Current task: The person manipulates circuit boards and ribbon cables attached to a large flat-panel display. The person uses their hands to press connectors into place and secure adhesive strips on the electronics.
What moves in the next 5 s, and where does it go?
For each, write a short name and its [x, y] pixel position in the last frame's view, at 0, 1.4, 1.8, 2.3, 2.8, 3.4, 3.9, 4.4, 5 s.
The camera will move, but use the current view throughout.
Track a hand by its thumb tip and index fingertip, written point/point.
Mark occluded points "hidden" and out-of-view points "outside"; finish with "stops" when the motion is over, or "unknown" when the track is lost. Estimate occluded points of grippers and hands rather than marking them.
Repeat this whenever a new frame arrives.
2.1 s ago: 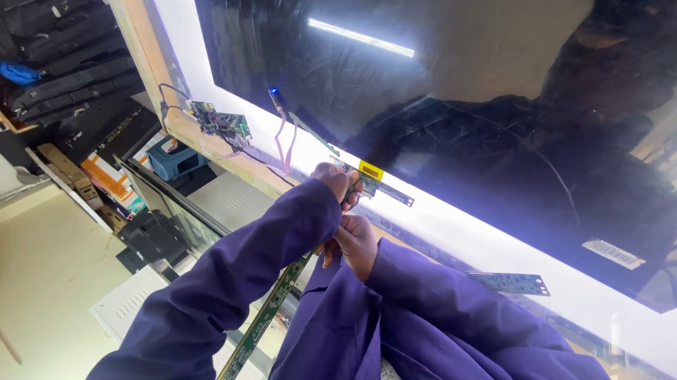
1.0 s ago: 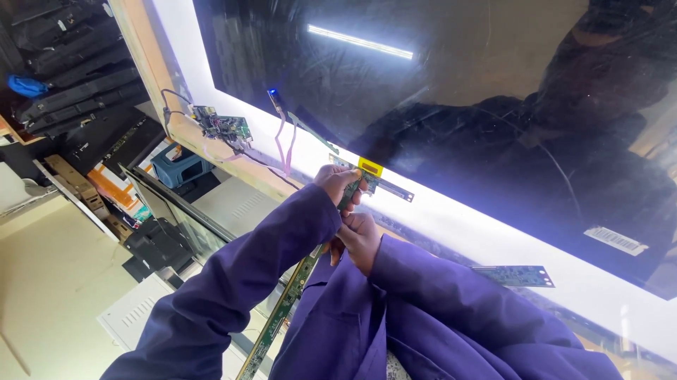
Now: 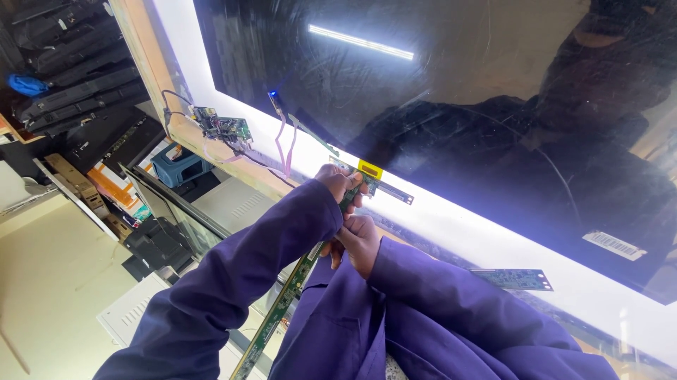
right hand: [329, 225]/[328, 240] [339, 222]/[329, 235] [339, 221]/[329, 234] [337, 243]/[322, 244] [335, 243]/[339, 250] [333, 246]/[339, 254] [334, 247]/[340, 254] [335, 248]/[339, 256] [339, 245]/[343, 247]

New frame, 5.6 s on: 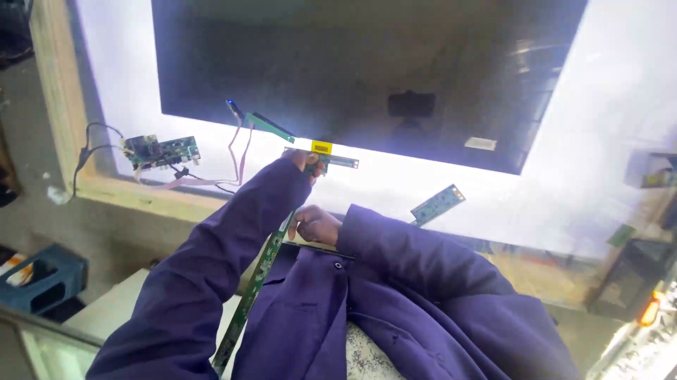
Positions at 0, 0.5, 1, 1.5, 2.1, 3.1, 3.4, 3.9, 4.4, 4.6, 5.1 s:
long narrow green circuit board strip: [261, 270] [255, 285] [267, 244] [269, 248] [268, 250] [265, 249] [266, 246] [266, 244] [264, 246] stops
left hand: [317, 158]/[320, 163] [306, 208]/[307, 224] [279, 222]/[285, 236] [280, 227]/[286, 241] [280, 228]/[286, 243] [274, 227]/[281, 242] [275, 224]/[282, 239] [275, 221]/[282, 237] [273, 224]/[281, 239] stops
right hand: [305, 233]/[290, 237] [342, 241]/[323, 233] [371, 227]/[360, 220] [333, 233]/[327, 229] [332, 233]/[326, 229] [314, 184]/[310, 153] [315, 183]/[312, 152] [312, 180]/[307, 148] stops

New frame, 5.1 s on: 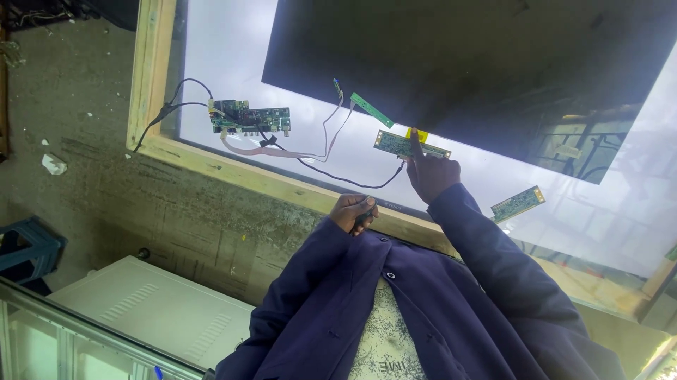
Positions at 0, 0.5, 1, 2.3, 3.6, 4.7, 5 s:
long narrow green circuit board strip: [361, 220] [362, 219] [383, 190] [379, 226] [394, 179] [396, 186] [400, 184]
left hand: [374, 198]/[376, 214] [375, 198]/[378, 213] [391, 166]/[395, 180] [420, 138]/[420, 152] [408, 125]/[411, 140] [408, 131]/[409, 140] [410, 131]/[411, 139]
right hand: [413, 162]/[412, 132] [413, 162]/[411, 134] [398, 186]/[385, 166] [414, 158]/[407, 182] [410, 139]/[407, 157] stops

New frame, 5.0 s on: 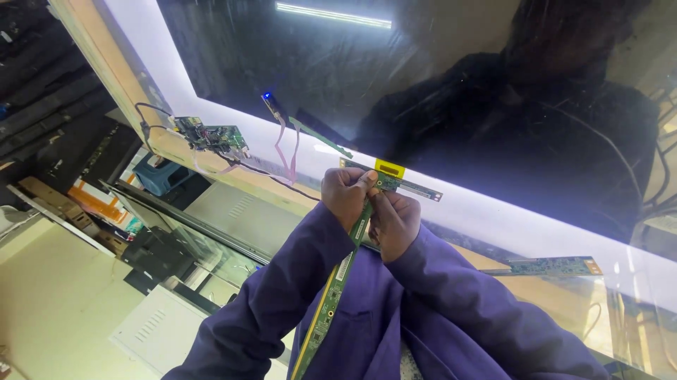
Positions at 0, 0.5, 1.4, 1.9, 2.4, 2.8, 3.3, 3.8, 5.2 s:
long narrow green circuit board strip: [336, 280] [336, 283] [320, 289] outside outside [354, 317] [327, 316] [323, 291] [316, 215]
small sensor board with blue LED: [272, 104] [272, 104] [272, 104] [272, 108] [277, 106] [271, 135] [285, 144] [280, 142] [266, 137]
left hand: [381, 170]/[382, 181] [380, 172]/[380, 180] [338, 214]/[353, 214] [262, 140]/[270, 145] [268, 136]/[270, 129] [247, 158]/[267, 148] [262, 154]/[279, 155] [259, 151]/[278, 153] [236, 153]/[268, 140]
right hand: [373, 190]/[369, 216] [373, 190]/[373, 217] [368, 224]/[363, 236] outside outside [362, 221]/[359, 227] [353, 199]/[342, 208] [330, 204]/[333, 178] [313, 218]/[320, 200]

